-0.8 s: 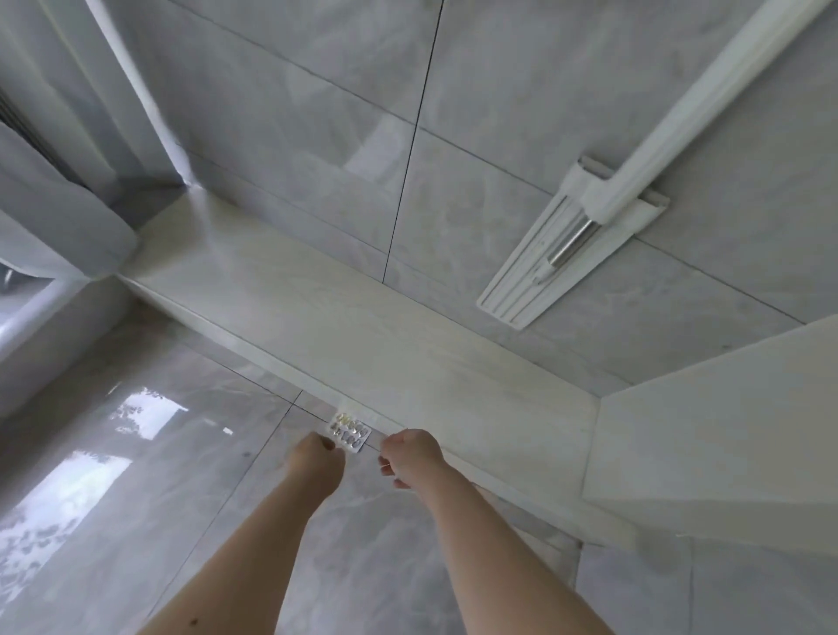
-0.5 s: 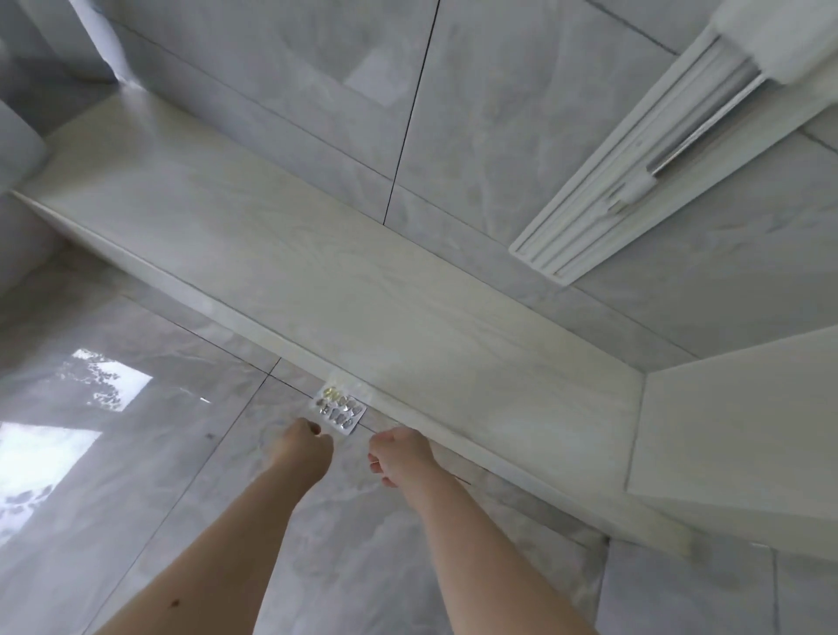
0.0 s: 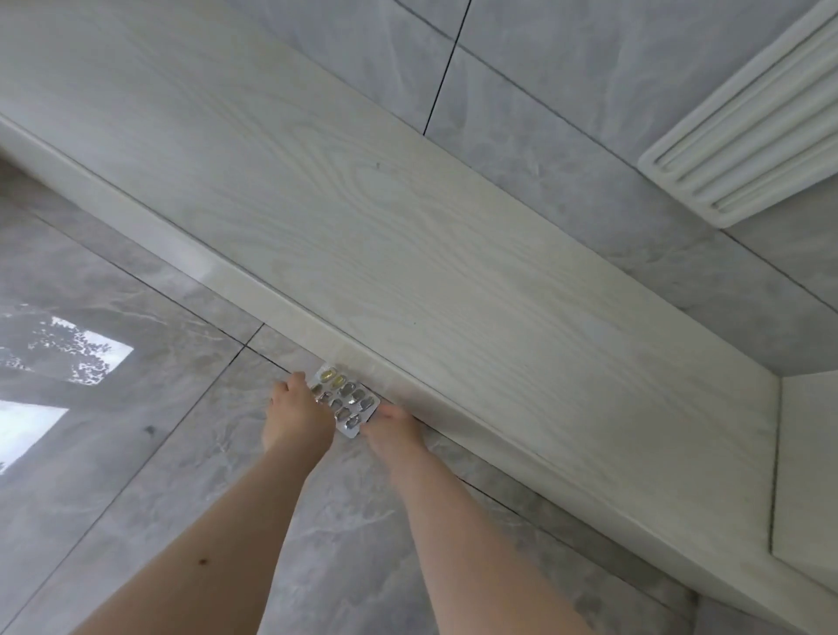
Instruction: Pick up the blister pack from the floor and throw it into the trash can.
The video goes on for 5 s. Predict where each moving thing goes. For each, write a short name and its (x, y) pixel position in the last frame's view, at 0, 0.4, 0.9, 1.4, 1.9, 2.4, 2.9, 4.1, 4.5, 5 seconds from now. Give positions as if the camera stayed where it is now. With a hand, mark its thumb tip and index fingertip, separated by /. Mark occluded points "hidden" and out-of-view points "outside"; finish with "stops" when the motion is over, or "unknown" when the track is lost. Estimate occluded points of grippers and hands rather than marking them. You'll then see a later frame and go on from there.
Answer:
silver blister pack with yellow capsules: (344, 399) (351, 401) (309, 404) hidden hidden hidden hidden hidden hidden hidden
left hand: (316, 405)/(297, 375) (328, 404)/(312, 393) (286, 403)/(279, 402) (13, 239)/(10, 235) unknown
right hand: (362, 428)/(356, 419) (368, 422)/(370, 405) (357, 439)/(360, 437) (248, 292)/(270, 299) unknown

